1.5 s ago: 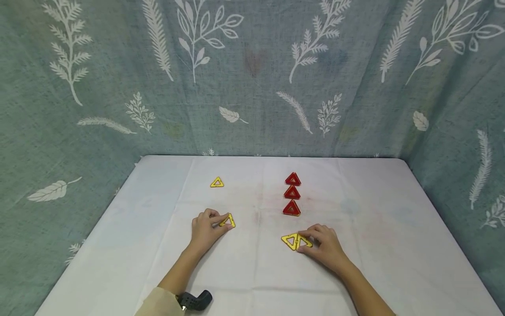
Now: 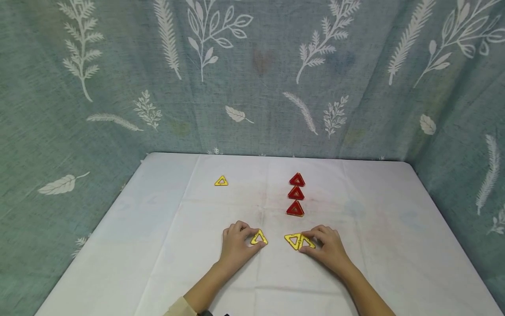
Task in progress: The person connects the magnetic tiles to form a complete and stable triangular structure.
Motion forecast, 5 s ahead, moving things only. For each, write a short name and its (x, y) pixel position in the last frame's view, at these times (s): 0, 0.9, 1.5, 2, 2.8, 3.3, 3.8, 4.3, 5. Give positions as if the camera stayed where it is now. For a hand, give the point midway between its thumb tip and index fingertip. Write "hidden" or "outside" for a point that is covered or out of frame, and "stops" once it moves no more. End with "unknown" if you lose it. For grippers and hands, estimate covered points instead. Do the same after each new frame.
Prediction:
yellow triangular magnetic tile: (260, 238) (283, 247) (284, 247) (285, 247) (285, 248) (285, 248) (286, 250) stops
yellow triangular magnetic tile: (222, 182) (222, 182) (222, 182) (222, 182) (222, 182) (222, 182) (223, 182) (228, 186) (238, 198)
left hand: (253, 237) (276, 245) (279, 245) (268, 234) (223, 199) (210, 183) (214, 180) (222, 185) (231, 196)

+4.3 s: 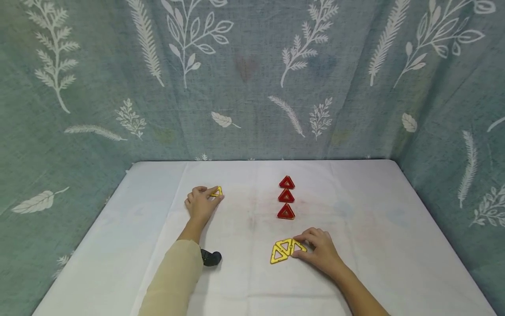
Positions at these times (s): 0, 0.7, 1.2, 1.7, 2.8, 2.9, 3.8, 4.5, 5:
yellow triangular magnetic tile: (278, 255) (277, 259) (278, 259) (277, 259) (278, 260) (279, 260) (282, 260) stops
yellow triangular magnetic tile: (217, 192) (226, 204) (242, 214) (253, 220) (278, 240) stops
left hand: (211, 191) (220, 202) (237, 213) (247, 221) (271, 240) (270, 239) (266, 237) stops

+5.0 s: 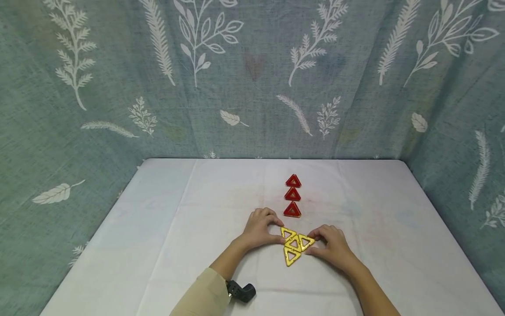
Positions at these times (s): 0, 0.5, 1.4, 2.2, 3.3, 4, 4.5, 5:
yellow triangular magnetic tile: (291, 256) (291, 256) (292, 254) (293, 253) (293, 255) (295, 253) (301, 245) (301, 242)
right hand: (297, 243) (298, 244) (298, 239) (296, 237) (287, 238) (281, 247) (292, 246) (295, 243)

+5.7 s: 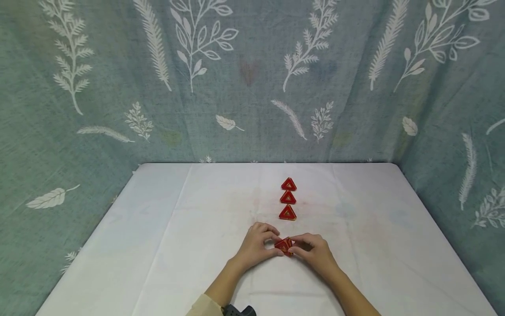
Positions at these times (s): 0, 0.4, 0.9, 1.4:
yellow triangular magnetic tile: (290, 246) (286, 243) (286, 235) (285, 232)
yellow triangular magnetic tile: (282, 245) (283, 241) (285, 233) (284, 231)
joined pair of yellow triangular magnetic tiles: (286, 246) (287, 242) (287, 234) (286, 232)
left hand: (272, 246) (272, 244) (273, 235) (271, 232)
right hand: (280, 243) (280, 244) (282, 236) (281, 233)

